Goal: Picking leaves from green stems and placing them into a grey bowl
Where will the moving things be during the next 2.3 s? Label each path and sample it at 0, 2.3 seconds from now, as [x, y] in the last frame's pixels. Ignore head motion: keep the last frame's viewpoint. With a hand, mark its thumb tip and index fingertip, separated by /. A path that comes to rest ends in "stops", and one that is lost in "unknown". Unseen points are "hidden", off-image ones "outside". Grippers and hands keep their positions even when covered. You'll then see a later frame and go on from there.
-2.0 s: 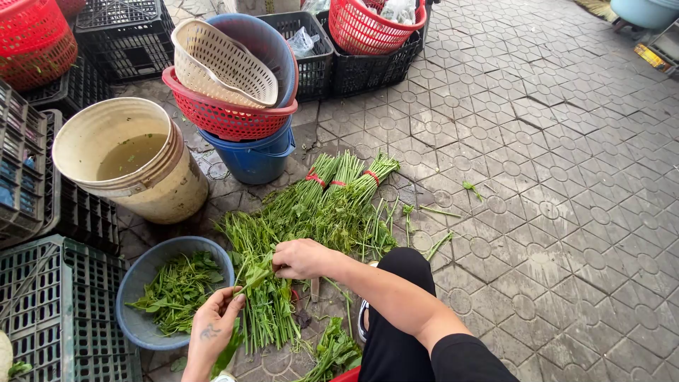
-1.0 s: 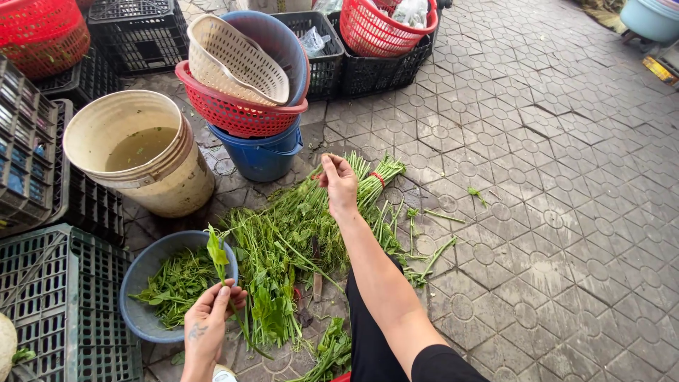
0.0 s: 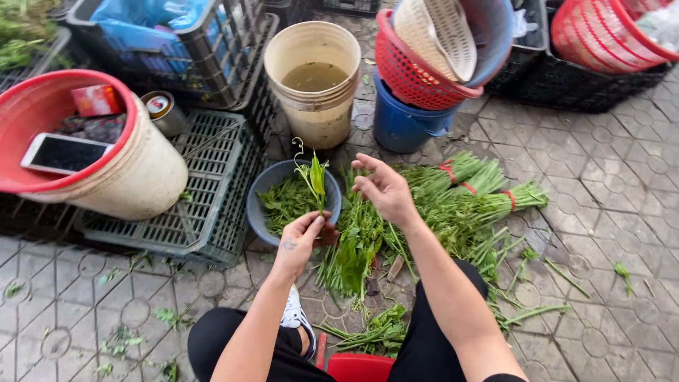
left hand: [322, 218]/[330, 213] [296, 169]/[295, 176]
right hand: [357, 181]/[359, 153] [407, 252]/[410, 258]

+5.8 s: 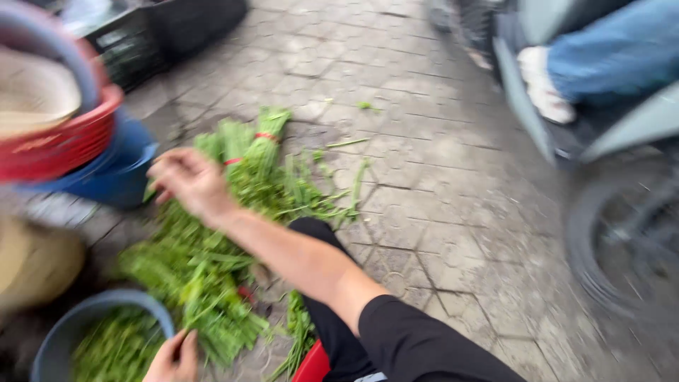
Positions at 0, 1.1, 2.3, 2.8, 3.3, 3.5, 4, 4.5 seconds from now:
green stem with leafy tip and large leaf: [194, 313] [160, 346] hidden hidden [160, 326] [136, 361] [160, 334] [177, 333]
left hand: [192, 335]/[186, 330] [172, 340]/[170, 338] unknown
right hand: [156, 174]/[158, 164] [163, 321]/[158, 315] unknown

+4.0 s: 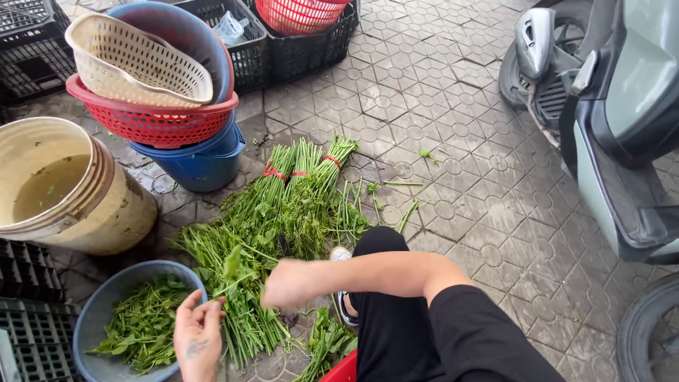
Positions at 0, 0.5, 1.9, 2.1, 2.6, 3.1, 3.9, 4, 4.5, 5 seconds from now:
green stem with leafy tip and large leaf: [221, 294] [229, 300] [241, 301] [248, 306] [246, 291] [247, 294] [174, 299] [173, 322] [223, 306] [257, 300]
left hand: [216, 306]/[202, 290] [234, 313]/[218, 295] [240, 315]/[240, 310] [248, 314]/[247, 309] [250, 306]/[252, 302] [247, 306]/[249, 301] [182, 312]/[185, 305] [196, 307]/[195, 302] [229, 305]/[228, 303] [262, 303]/[265, 299]
right hand: [283, 308]/[287, 302] [247, 297]/[246, 296] [249, 183]/[245, 176] [200, 268]/[186, 249] [246, 266]/[237, 267] [246, 271]/[230, 257] [324, 334]/[324, 331] [300, 317]/[302, 314] [242, 291]/[240, 289] [236, 255]/[231, 256]

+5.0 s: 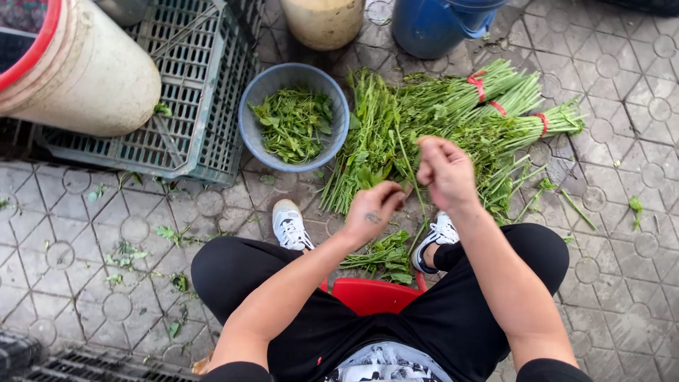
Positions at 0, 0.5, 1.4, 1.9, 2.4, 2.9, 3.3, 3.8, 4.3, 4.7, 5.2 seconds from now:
long green stem with leaves and tendril: [406, 164] [406, 164] [406, 164] [406, 164] [405, 166] [416, 159] [475, 114] [375, 118] [393, 130] [409, 133] [420, 145]
left hand: [403, 198]/[406, 197] [404, 275]/[412, 273] [350, 185]/[352, 169] [341, 176]/[331, 145] [333, 186]/[330, 158] [362, 165]/[361, 143] [385, 136]/[388, 126] [379, 122]/[382, 116] [384, 133]/[387, 128] [389, 131]/[391, 116] [403, 147]/[395, 119]
right hand: [426, 142]/[421, 138] [318, 135]/[318, 132] [274, 114]/[276, 115] [363, 231]/[368, 226] [404, 189]/[413, 182] [416, 159]/[414, 157] [476, 141]/[478, 125] [390, 169]/[385, 151] [395, 158]/[398, 164] [473, 183]/[466, 179] [511, 138]/[515, 126]

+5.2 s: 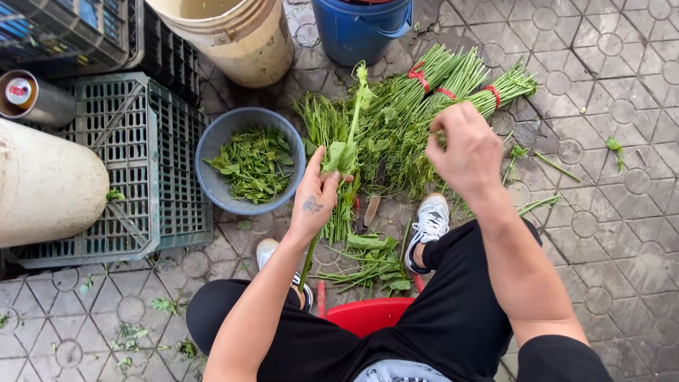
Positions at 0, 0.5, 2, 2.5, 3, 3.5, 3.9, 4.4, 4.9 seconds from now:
long green stem with leaves and tendril: [334, 180] [328, 189] [309, 173] [260, 187] [222, 199] [306, 200] [261, 210] [281, 222] [275, 234]
left hand: [335, 177]/[322, 149] [331, 178]/[318, 153] [334, 177]/[311, 142] [294, 194]/[273, 160] [268, 200]/[249, 168] [307, 222]/[307, 187] [291, 182]/[304, 179] [306, 201]/[321, 201] [299, 209]/[308, 208]
right hand: [437, 138]/[436, 126] [389, 164]/[382, 166] [339, 174]/[339, 180] [363, 113]/[364, 114] [304, 149]/[300, 127] [319, 173]/[319, 180] [307, 203]/[307, 205] [303, 186]/[303, 186] [409, 144]/[415, 118]

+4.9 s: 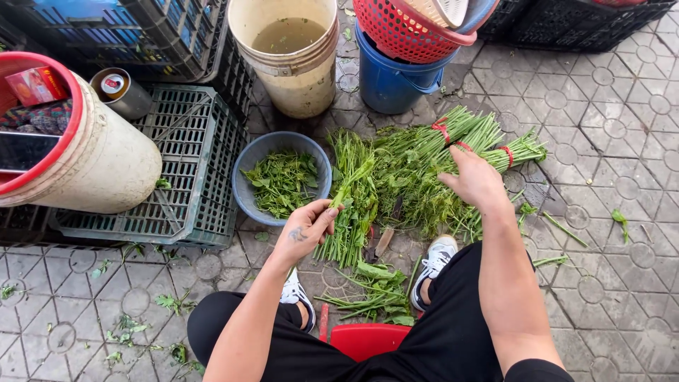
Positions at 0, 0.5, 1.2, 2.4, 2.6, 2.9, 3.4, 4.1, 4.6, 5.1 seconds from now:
long green stem with leaves and tendril: [335, 204] [324, 214] [335, 205] [334, 212] [339, 208] [349, 212] [374, 239] [343, 213] [369, 213] [339, 213]
left hand: [335, 208]/[342, 210] [345, 208]/[343, 203] [340, 210]/[341, 205] [338, 213]/[337, 209] [341, 212]/[341, 208] [350, 215]/[357, 212] [378, 243]/[387, 239] [329, 196]/[339, 189] [375, 218]/[378, 214] [358, 211]/[353, 212]
right hand: [436, 171]/[443, 151] [360, 198]/[360, 194] [356, 195]/[356, 192] [355, 191]/[352, 185] [356, 194]/[356, 191] [359, 201]/[358, 200] [381, 231]/[383, 229] [389, 260]/[387, 259] [370, 208]/[368, 198] [425, 185]/[425, 172]

